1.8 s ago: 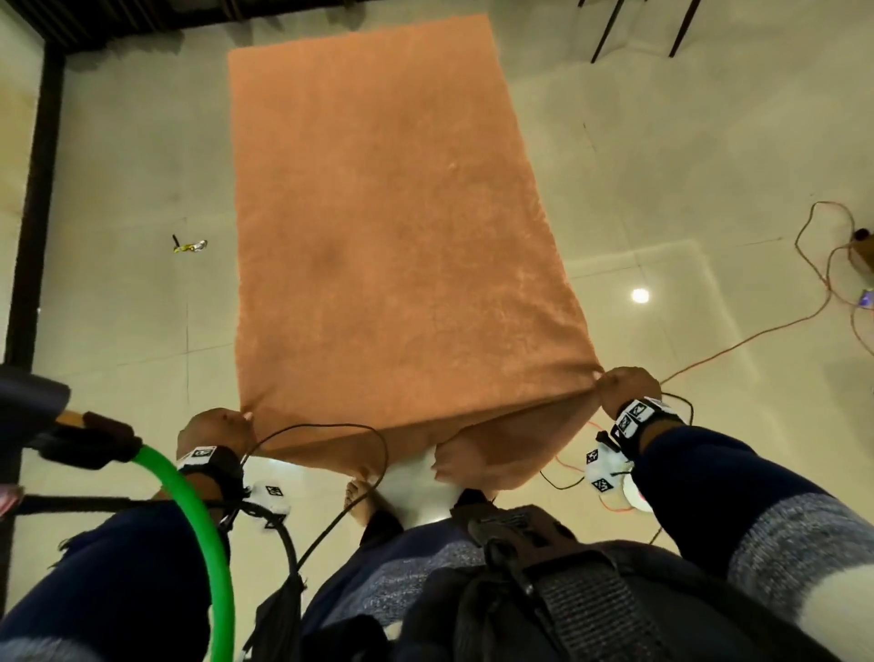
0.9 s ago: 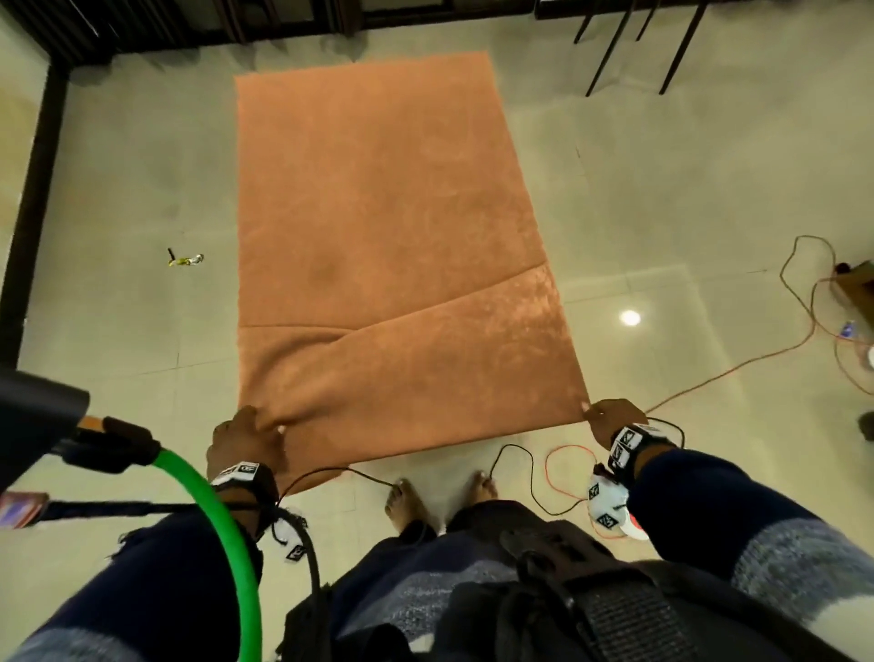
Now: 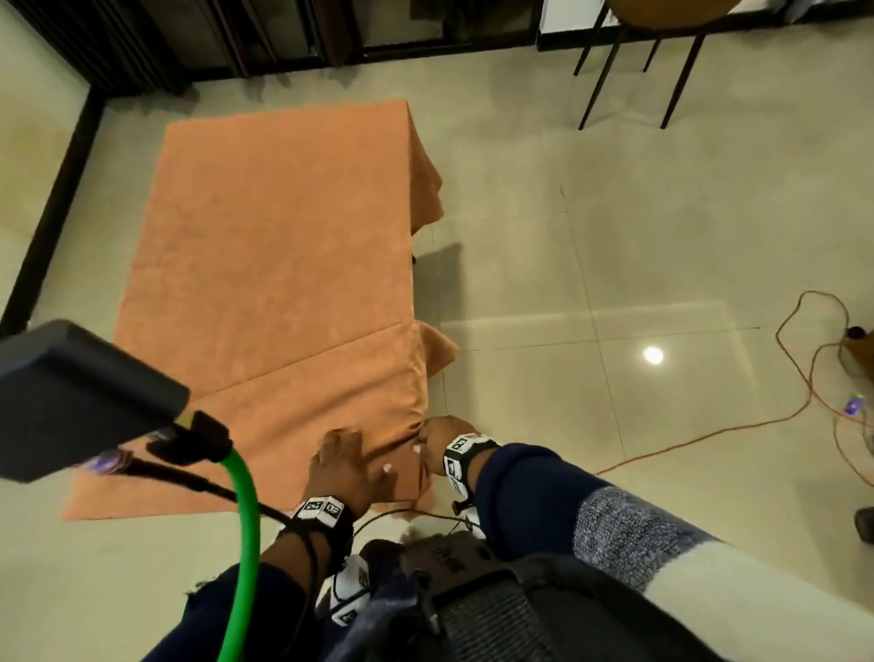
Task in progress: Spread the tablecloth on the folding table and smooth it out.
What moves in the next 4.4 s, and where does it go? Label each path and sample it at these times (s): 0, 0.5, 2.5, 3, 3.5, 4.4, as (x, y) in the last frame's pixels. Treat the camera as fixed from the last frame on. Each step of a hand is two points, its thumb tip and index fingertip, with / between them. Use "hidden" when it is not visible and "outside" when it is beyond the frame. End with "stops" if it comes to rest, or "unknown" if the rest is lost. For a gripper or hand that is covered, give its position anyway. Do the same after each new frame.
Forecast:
orange tablecloth: (280, 273) (290, 265) (276, 244) (283, 274) (272, 250) (282, 122)
left hand: (387, 470)/(359, 440) (385, 442)/(356, 425) (421, 369)/(420, 394) unknown
right hand: (421, 450)/(427, 452) (484, 360)/(484, 337) (397, 108)/(402, 106) (388, 105)/(395, 106) (396, 104)/(407, 99) (414, 72)/(412, 81)

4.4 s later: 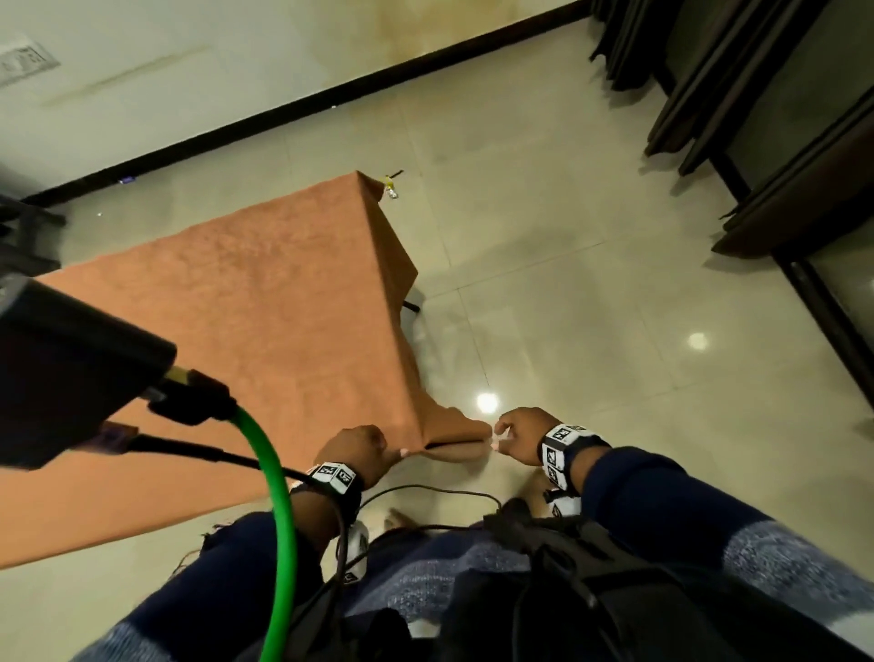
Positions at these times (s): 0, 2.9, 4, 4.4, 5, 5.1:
orange tablecloth: (212, 348) hidden (180, 325) (188, 356) (145, 397) (153, 397)

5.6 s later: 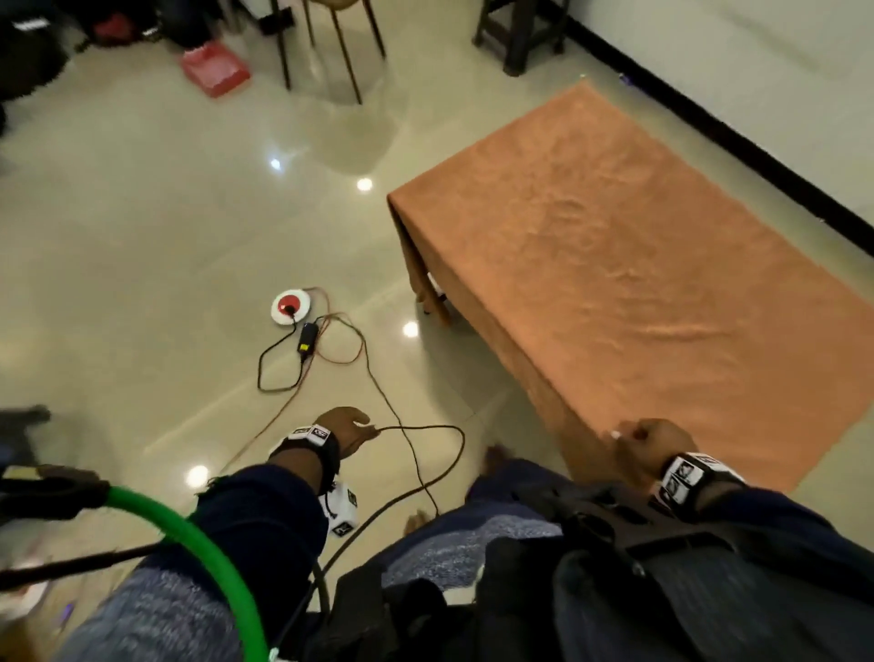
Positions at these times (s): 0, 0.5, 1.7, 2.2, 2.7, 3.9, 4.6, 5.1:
orange tablecloth: (635, 273) (641, 264) (600, 260) (594, 235) (589, 214) (605, 202) (588, 219) (588, 192)
left hand: (379, 430)/(365, 425) (440, 274)/(430, 270) (413, 172)/(403, 171) (531, 116)/(504, 124) (529, 93)/(511, 99) (562, 108)/(569, 105) (554, 104)/(554, 110) (566, 71)/(562, 82)
right hand: (616, 437)/(626, 451) (595, 354)/(600, 375) (527, 317)/(553, 333) (468, 275)/(472, 305) (415, 198)/(397, 212) (404, 193)/(394, 193) (389, 220)/(370, 219) (372, 214)/(366, 212)

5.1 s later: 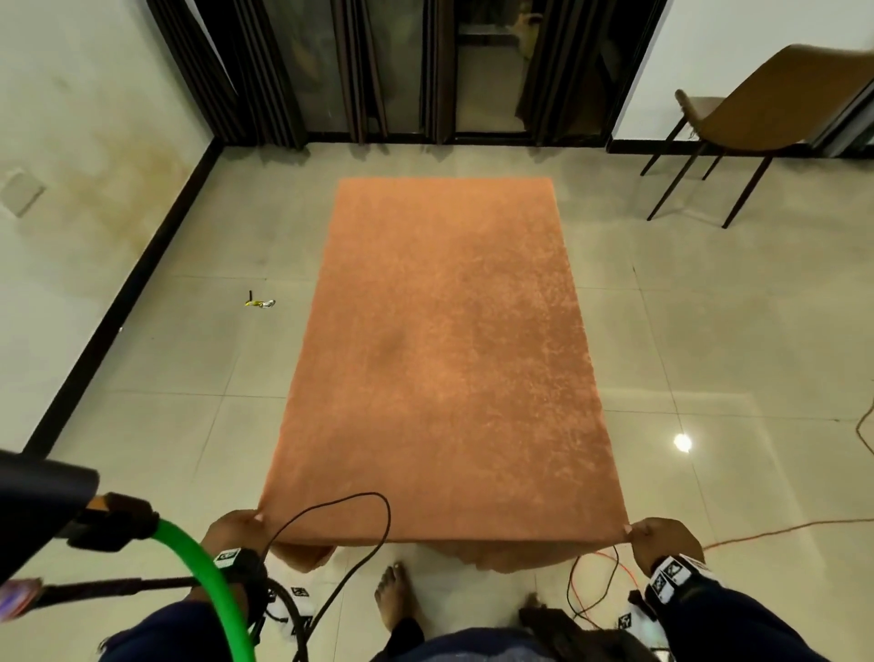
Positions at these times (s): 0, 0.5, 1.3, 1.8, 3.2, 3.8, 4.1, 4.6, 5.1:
orange tablecloth: (444, 334) (449, 335) (462, 344) (466, 341) (453, 376) (448, 327) (449, 312) (475, 319) (471, 325)
left hand: (260, 519)/(266, 521) (270, 515)/(270, 522) (385, 564)/(364, 559) (424, 529)/(413, 513) (253, 541)/(250, 547) (297, 459)/(283, 453) (333, 476)/(289, 455) (502, 495)/(430, 491) (570, 461)/(469, 472)
right hand: (634, 523)/(634, 541) (644, 539)/(639, 553) (610, 528)/(629, 534) (545, 516)/(555, 482) (622, 515)/(633, 540) (610, 453)/(629, 436) (587, 497)/(602, 458) (588, 479)/(588, 443) (583, 403)/(556, 372)

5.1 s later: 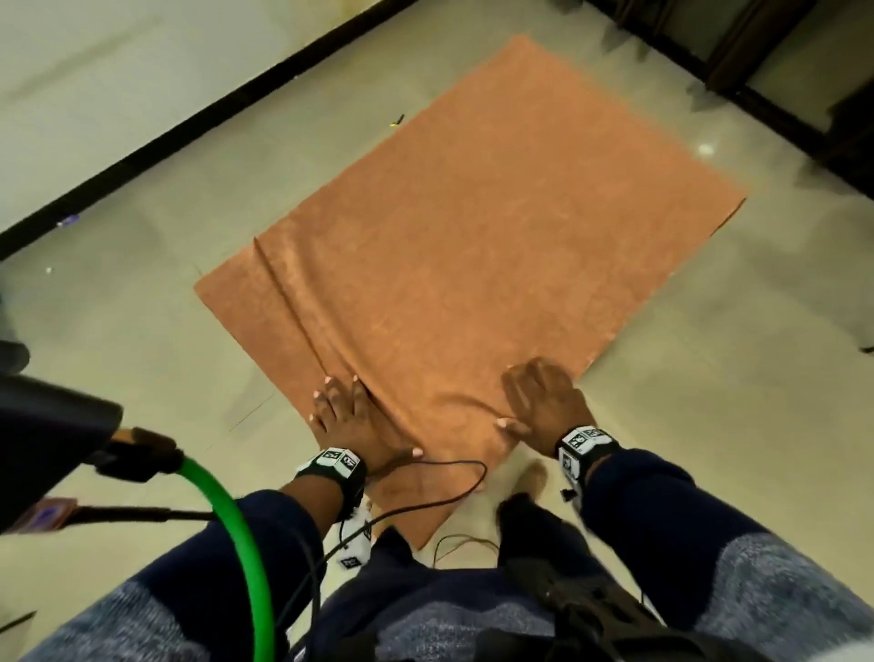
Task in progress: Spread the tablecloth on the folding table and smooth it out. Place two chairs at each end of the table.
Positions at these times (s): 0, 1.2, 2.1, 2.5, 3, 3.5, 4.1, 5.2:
orange tablecloth: (464, 266) (638, 133) (720, 74) outside (671, 24) (654, 75) (768, 16) hidden
left hand: (425, 448)/(352, 378) (538, 315)/(505, 324) (750, 203)/(715, 225) (747, 168)/(738, 190) (745, 187)/(738, 194) (736, 172)/(720, 192) (747, 162)/(722, 177) outside
right hand: (491, 421)/(509, 378) (693, 176)/(674, 176) (692, 74)/(681, 79) (589, 48)/(593, 55) (557, 70)/(568, 66) (613, 65)/(617, 65) (790, 63)/(787, 67) outside

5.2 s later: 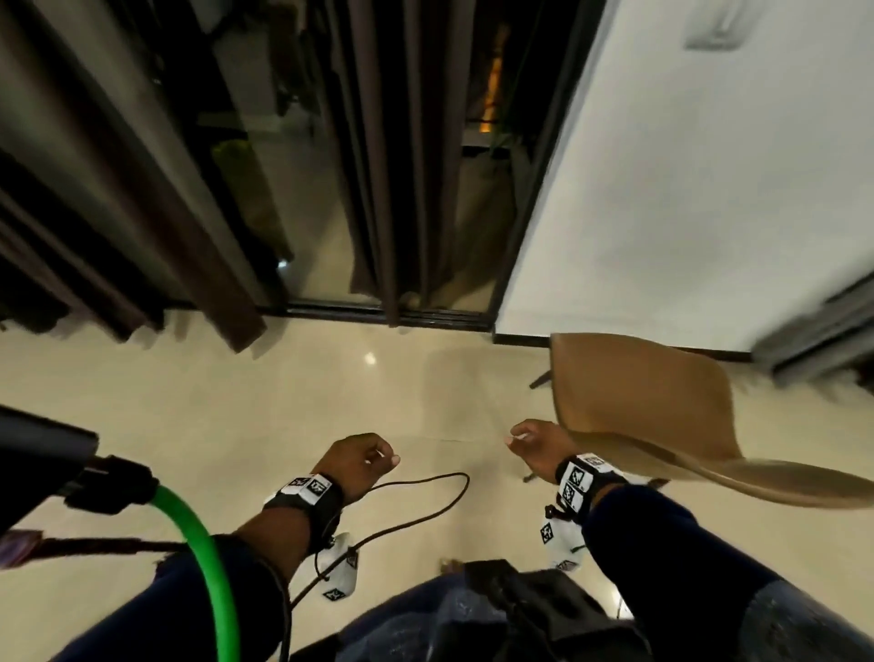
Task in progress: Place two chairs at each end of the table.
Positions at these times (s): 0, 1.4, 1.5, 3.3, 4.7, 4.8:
brown chair with black legs: (662, 423) (733, 415) (732, 416) (531, 567) (67, 608) (57, 614)
left hand: (396, 461)/(387, 464) (705, 444)/(655, 430) (697, 449)/(664, 437) outside (152, 656)/outside (147, 646)/(178, 657)
right hand: (496, 440)/(507, 440) (821, 464)/(816, 466) (820, 466)/(815, 467) (632, 563)/(638, 569) (106, 466)/(109, 456) (91, 466)/(96, 455)

